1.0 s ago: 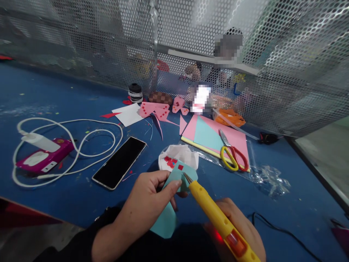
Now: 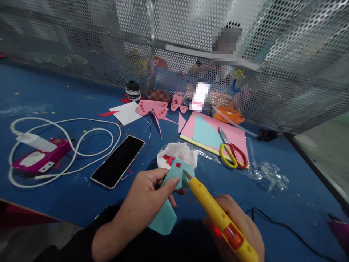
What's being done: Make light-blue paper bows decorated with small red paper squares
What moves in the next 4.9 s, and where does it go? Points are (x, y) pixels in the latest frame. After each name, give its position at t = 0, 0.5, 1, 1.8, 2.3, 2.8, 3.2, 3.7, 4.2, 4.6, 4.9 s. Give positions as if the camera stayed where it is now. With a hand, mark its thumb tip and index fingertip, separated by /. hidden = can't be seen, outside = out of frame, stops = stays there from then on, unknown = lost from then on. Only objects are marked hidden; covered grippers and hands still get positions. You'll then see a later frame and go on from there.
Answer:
light-blue folded paper bow piece: (169, 195) (163, 193) (149, 172) (145, 164) (145, 167) (145, 167) (145, 166) (158, 178) (174, 200) (186, 207) (184, 209)
yellow hot glue gun: (219, 215) (290, 196) (273, 168) (281, 176) stops
small red paper square: hidden hidden hidden hidden hidden hidden hidden (194, 171) (199, 191) (207, 188) (202, 195)
left hand: (182, 177)/(179, 198) (177, 175)/(174, 189) (158, 158)/(158, 167) (155, 148)/(156, 152) (153, 152)/(156, 159) (153, 151)/(156, 158) (155, 150)/(157, 159) (170, 162)/(169, 176) (188, 188)/(188, 194) (191, 203)/(184, 206) (195, 204)/(197, 204)
right hand: (203, 215)/(208, 217) (267, 198)/(254, 188) (277, 175)/(273, 172) (189, 155)/(181, 158) (183, 159)/(181, 164) (180, 159)/(181, 163) (182, 149)/(179, 151) (195, 169)/(195, 175) (201, 190)/(198, 193) (209, 188)/(203, 188) (205, 195)/(202, 196)

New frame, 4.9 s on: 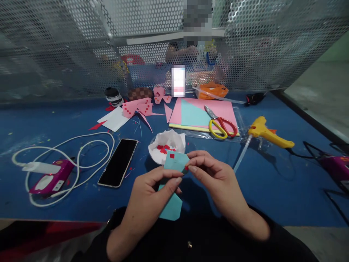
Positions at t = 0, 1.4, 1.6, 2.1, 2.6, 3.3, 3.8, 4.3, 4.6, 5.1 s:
light-blue folded paper bow piece: (173, 183) (172, 183) (173, 183) (171, 184) (171, 188) stops
small red paper square: (187, 168) (180, 174) (181, 175) (187, 171) (184, 175) (180, 173) (181, 173) (178, 170) (177, 173) (177, 174)
left hand: (181, 177)/(184, 177) (177, 176)/(181, 181) (179, 176)/(182, 182) (177, 181)/(181, 182) (179, 176)/(164, 171) (182, 175)/(181, 178) (183, 176)/(181, 178) (182, 170)/(181, 170) (176, 170)/(180, 171) (178, 168)/(176, 178)
right hand: (189, 167)/(186, 169) (186, 175)/(184, 176) (186, 175)/(185, 177) (190, 170)/(190, 173) (188, 175)/(188, 178) (186, 174)/(184, 175) (186, 174)/(186, 176) (189, 172)/(191, 155) (188, 173)/(188, 156) (188, 173)/(187, 157)

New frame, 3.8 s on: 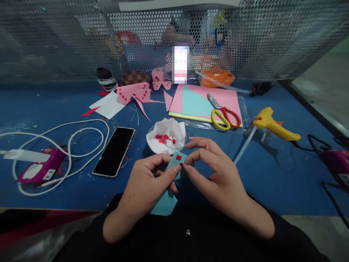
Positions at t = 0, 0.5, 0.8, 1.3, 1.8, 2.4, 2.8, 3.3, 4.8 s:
light-blue folded paper bow piece: (170, 183) (168, 181) (168, 183) (169, 183) (168, 183) (169, 176) (155, 168) (156, 167) (159, 158)
yellow hot glue gun: (273, 125) (273, 125) (273, 125) (273, 125) (273, 125) (273, 125) (271, 120) (269, 122) (209, 171)
small red paper square: (181, 164) (178, 161) (177, 164) (178, 165) (177, 165) (177, 155) (159, 144) (162, 144) (164, 138)
left hand: (184, 168)/(181, 170) (183, 161)/(181, 162) (177, 161)/(180, 163) (179, 159)/(176, 169) (177, 157)/(175, 171) (180, 164)/(178, 164) (167, 153)/(163, 159) (168, 153)/(165, 156) (168, 148)/(168, 148)
right hand: (187, 165)/(187, 168) (191, 163)/(192, 146) (189, 164)/(190, 146) (189, 165)/(189, 147) (189, 166)/(189, 148) (195, 158)/(197, 142) (273, 128)/(280, 119) (269, 125)/(271, 128) (197, 176)/(195, 170)

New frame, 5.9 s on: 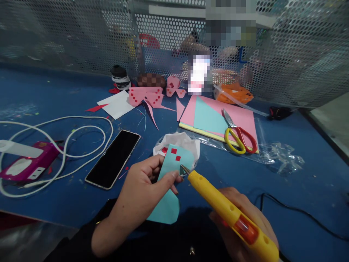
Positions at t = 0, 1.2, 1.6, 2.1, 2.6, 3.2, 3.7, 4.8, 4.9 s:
light-blue folded paper bow piece: (170, 183) (170, 183) (169, 182) (169, 181) (167, 183) (145, 157) (142, 155) (134, 153) (134, 153)
yellow hot glue gun: (229, 214) (231, 216) (232, 214) (228, 213) (269, 198) (289, 149) (297, 158) stops
small red paper square: (178, 158) (178, 158) (178, 157) (178, 157) (175, 158) (150, 132) (146, 132) (135, 131) (135, 130)
left hand: (181, 171)/(181, 172) (181, 172)/(181, 172) (181, 170)/(181, 171) (181, 171)/(181, 172) (180, 170)/(177, 173) (157, 144)/(153, 141) (152, 144)/(150, 141) (141, 142)/(138, 140) (142, 142)/(138, 140)
right hand: (212, 212)/(212, 208) (214, 212)/(214, 209) (215, 213)/(216, 207) (215, 211)/(214, 208) (242, 200)/(235, 195) (290, 157)/(287, 153) (285, 159)/(270, 142) (197, 134)/(194, 137) (185, 150)/(188, 158)

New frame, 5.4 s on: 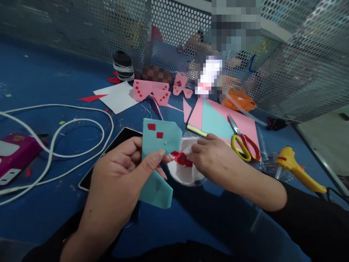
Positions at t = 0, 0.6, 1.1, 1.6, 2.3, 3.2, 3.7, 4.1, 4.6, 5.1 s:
light-blue folded paper bow piece: (156, 162) (158, 162) (168, 172) (199, 203) (218, 219) (212, 207) (214, 201) (211, 199) (205, 199) (208, 213)
small red paper square: (160, 135) (160, 135) (175, 144) (208, 173) (228, 185) (219, 170) (220, 168) (219, 170) (211, 164) (216, 174)
small red paper square: hidden hidden (212, 172) (247, 206) (247, 200) (245, 199) (229, 207) hidden hidden hidden
left hand: (164, 150)/(161, 151) (166, 149)/(161, 147) (185, 158)/(178, 155) (215, 192)/(207, 189) (226, 206)/(215, 178) (221, 205)/(224, 208) (222, 205)/(224, 206) (223, 202)/(218, 208) (218, 197)/(207, 203) (223, 211)/(217, 218)
right hand: (196, 158)/(198, 166) (195, 155)/(193, 160) (215, 173)/(211, 173) (252, 207)/(246, 210) (253, 203)/(247, 204) (249, 202)/(246, 204) (237, 211)/(234, 216) (231, 210)/(230, 217) (266, 185)/(259, 184) (252, 219)/(252, 219)

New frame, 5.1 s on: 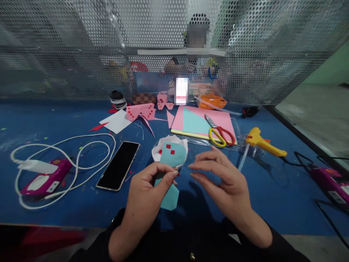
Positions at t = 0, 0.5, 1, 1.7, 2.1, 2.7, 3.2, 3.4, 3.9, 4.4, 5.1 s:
light-blue folded paper bow piece: (170, 174) (171, 175) (171, 175) (172, 175) (174, 183) (177, 185) (176, 184) (176, 185) (174, 186) stops
small red paper square: (172, 152) (174, 155) (174, 154) (178, 158) (183, 161) (185, 162) (186, 161) (187, 161) (182, 165) stops
left hand: (177, 171)/(177, 177) (176, 173)/(177, 180) (175, 174)/(177, 178) (176, 176)/(177, 185) (171, 174)/(172, 180) (164, 169)/(158, 176) (149, 161)/(153, 176) (146, 161)/(143, 189) (183, 173)/(185, 173) (185, 173)/(186, 179) (185, 174)/(184, 180)
right hand: (195, 172)/(191, 170) (182, 177)/(181, 179) (181, 178)/(180, 181) (190, 166)/(191, 170) (190, 166)/(191, 170) (193, 167)/(193, 171) (194, 167)/(194, 172) (194, 166)/(195, 172) (190, 170)/(190, 176) stops

